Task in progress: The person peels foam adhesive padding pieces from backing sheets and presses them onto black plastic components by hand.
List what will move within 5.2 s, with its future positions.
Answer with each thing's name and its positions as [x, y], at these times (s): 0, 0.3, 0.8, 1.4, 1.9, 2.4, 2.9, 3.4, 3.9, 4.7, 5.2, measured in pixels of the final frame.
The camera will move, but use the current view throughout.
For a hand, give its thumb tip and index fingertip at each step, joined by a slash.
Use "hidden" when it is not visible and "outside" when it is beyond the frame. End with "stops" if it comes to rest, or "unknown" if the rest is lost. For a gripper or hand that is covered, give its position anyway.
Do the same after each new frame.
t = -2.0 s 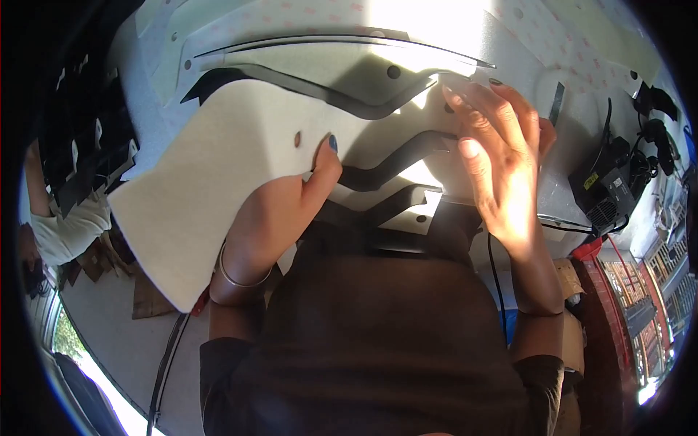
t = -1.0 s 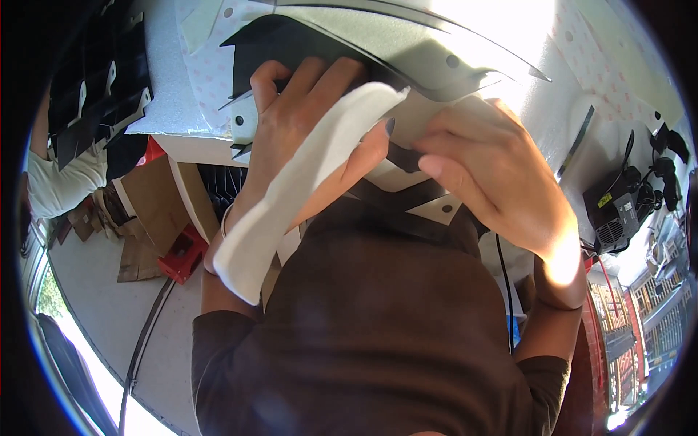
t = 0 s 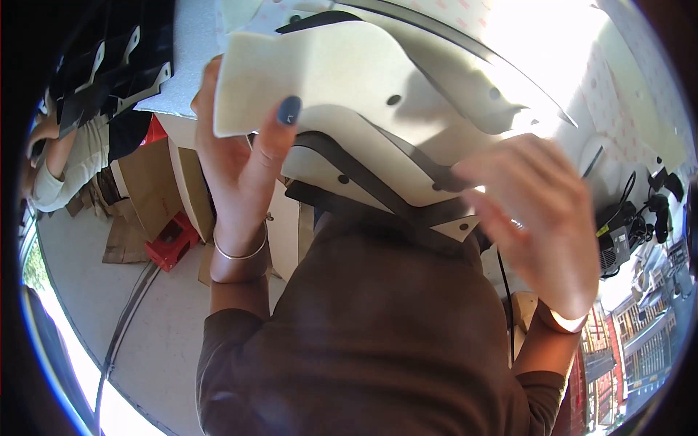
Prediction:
wide cream foam pad: [365, 82] [367, 79] [364, 66] [362, 70] [350, 91] [359, 69] [358, 66] stops
left hand: [292, 102]/[253, 61] [262, 79]/[248, 53] [272, 71]/[263, 68] [263, 77]/[253, 73] [235, 76]/[230, 68] [256, 72]/[238, 78] [257, 86]/[246, 79] [256, 94]/[247, 83] [267, 87]/[260, 80] [284, 82]/[271, 75] [285, 79]/[273, 73]
right hand: [477, 193]/[471, 161] [420, 67]/[429, 47] [388, 59]/[379, 49] [407, 90]/[388, 40] [422, 168]/[406, 120] [416, 142]/[389, 107] [407, 133]/[378, 98] [396, 159]/[383, 85] [336, 139]/[377, 70] [383, 34]/[352, 18] [407, 36]/[382, 20]

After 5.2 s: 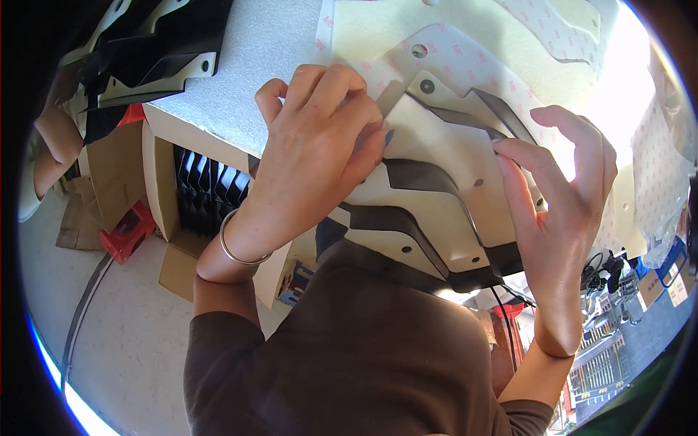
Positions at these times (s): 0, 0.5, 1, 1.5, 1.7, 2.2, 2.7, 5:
left hand: [369, 138]/[365, 131] [368, 133]/[366, 120] [435, 236]/[450, 153] [351, 167]/[380, 155] [354, 169]/[386, 154] [346, 163]/[381, 133] [340, 168]/[372, 146] [366, 168]/[410, 116]
right hand: [515, 165]/[510, 150] [444, 270]/[471, 188] [429, 206]/[469, 140] [464, 227]/[479, 192] [420, 186]/[442, 148] [463, 245]/[481, 180] [474, 228]/[461, 188] [421, 185]/[456, 130]

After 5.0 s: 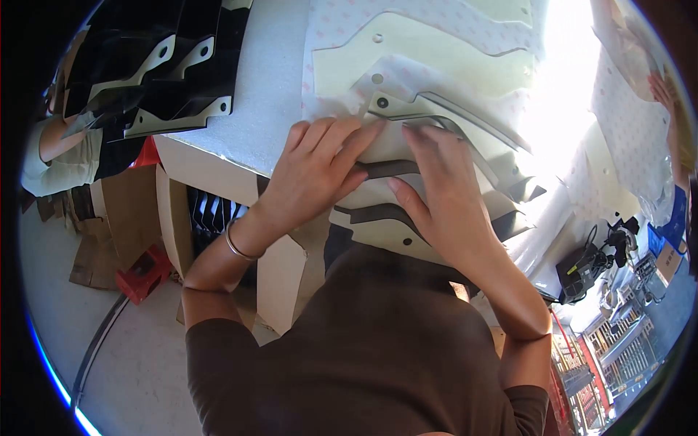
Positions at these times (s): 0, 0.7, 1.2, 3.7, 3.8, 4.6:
black ribbed plastic component: [409, 172] [409, 172] [409, 172] [448, 157] [447, 153] [444, 171]
left hand: [356, 181]/[381, 131] [354, 159]/[350, 136] [289, 169]/[290, 120] [452, 256]/[467, 257] [448, 250]/[462, 250] [433, 2]/[468, 17]
right hand: [398, 183]/[417, 134] [486, 240]/[495, 225] [541, 235]/[543, 224] [622, 244]/[622, 233] [618, 232]/[615, 222] [520, 42]/[523, 40]

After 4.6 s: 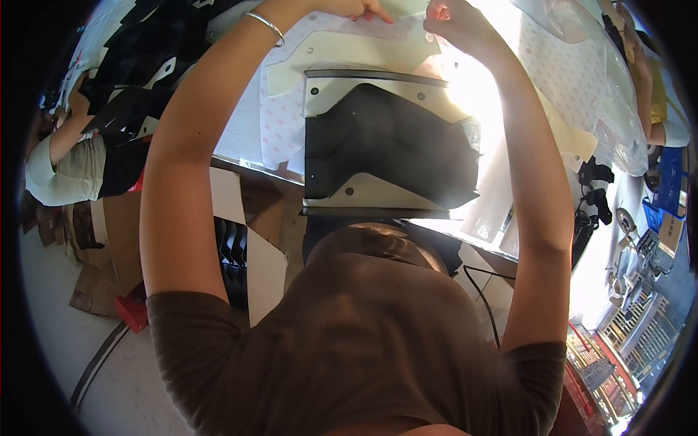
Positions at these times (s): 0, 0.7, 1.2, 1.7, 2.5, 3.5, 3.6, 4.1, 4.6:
curved cream foam pad: [354, 49] [355, 15] [396, 47] [427, 106] [376, 147] [366, 169] stops
left hand: [357, 19]/[389, 24] [301, 9]/[300, 24] [322, 134]/[326, 115] [330, 184]/[327, 145] [403, 178]/[358, 191] [388, 182]/[395, 155] [381, 181]/[391, 154] [374, 189]/[390, 158] [377, 185]/[389, 157]
right hand: [425, 28]/[431, 26] outside [580, 40]/[570, 16] [625, 169]/[636, 156] [481, 160]/[485, 157] [473, 167]/[479, 162] [472, 168]/[479, 162] [469, 167]/[477, 162] [468, 163]/[476, 160]

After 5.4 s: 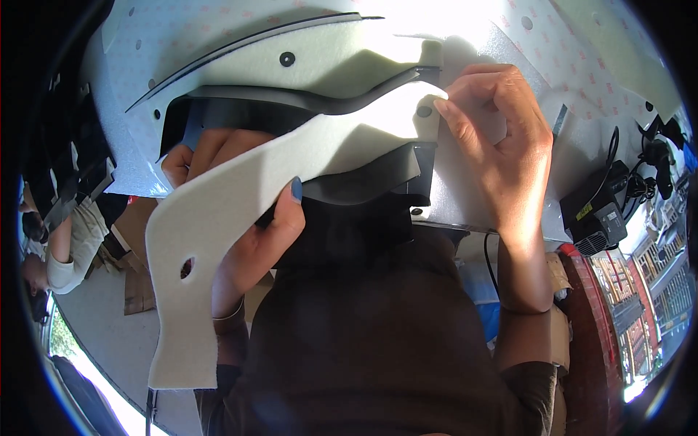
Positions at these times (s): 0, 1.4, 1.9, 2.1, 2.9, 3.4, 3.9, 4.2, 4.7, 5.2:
curved cream foam pad: [267, 174] [264, 145] [256, 148] [254, 145] [309, 173] [331, 188] [228, 189] [251, 192] [218, 185] [209, 168]
left hand: [276, 189]/[271, 149] [303, 196]/[303, 182] [300, 195]/[301, 188] [300, 185]/[292, 207] [329, 200]/[307, 168] [318, 252]/[297, 215] [205, 293]/[199, 264] [225, 308]/[211, 288] [184, 296]/[188, 268] [167, 261]/[169, 233]
right hand: [441, 109]/[458, 100] [393, 152]/[385, 110] [412, 143]/[397, 116] [395, 155]/[384, 114] [326, 142]/[322, 122] [324, 145]/[324, 129] [276, 134]/[278, 124] [271, 135]/[257, 125] [291, 127]/[283, 118] [244, 131]/[255, 118]

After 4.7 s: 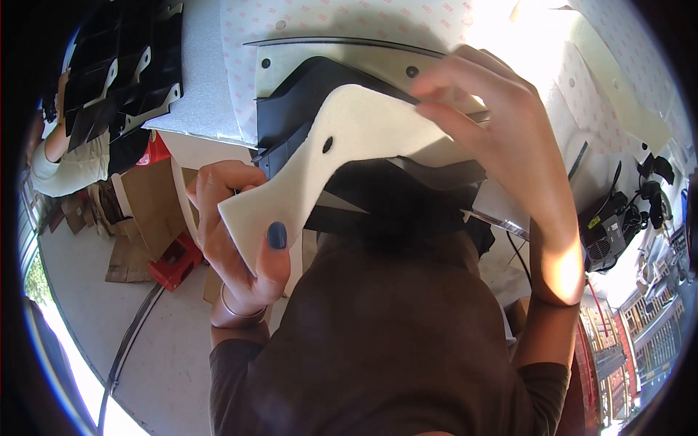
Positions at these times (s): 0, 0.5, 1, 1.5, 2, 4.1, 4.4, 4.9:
curved cream foam pad: [365, 122] [354, 107] [343, 97] [343, 96] [341, 95] [337, 98] [334, 99] [330, 100]
left hand: [281, 220]/[267, 204] [263, 182]/[252, 165] [249, 144]/[239, 129] [254, 132]/[250, 134] [255, 128]/[264, 119] [272, 135]/[280, 124] [276, 140]/[281, 129] [264, 146]/[260, 145]
right hand: [431, 105]/[430, 95] [396, 92]/[405, 87] [398, 87]/[407, 83] [405, 93]/[413, 86] [404, 95]/[411, 90] [350, 71]/[341, 59] [351, 67]/[346, 56] [345, 65]/[344, 54]

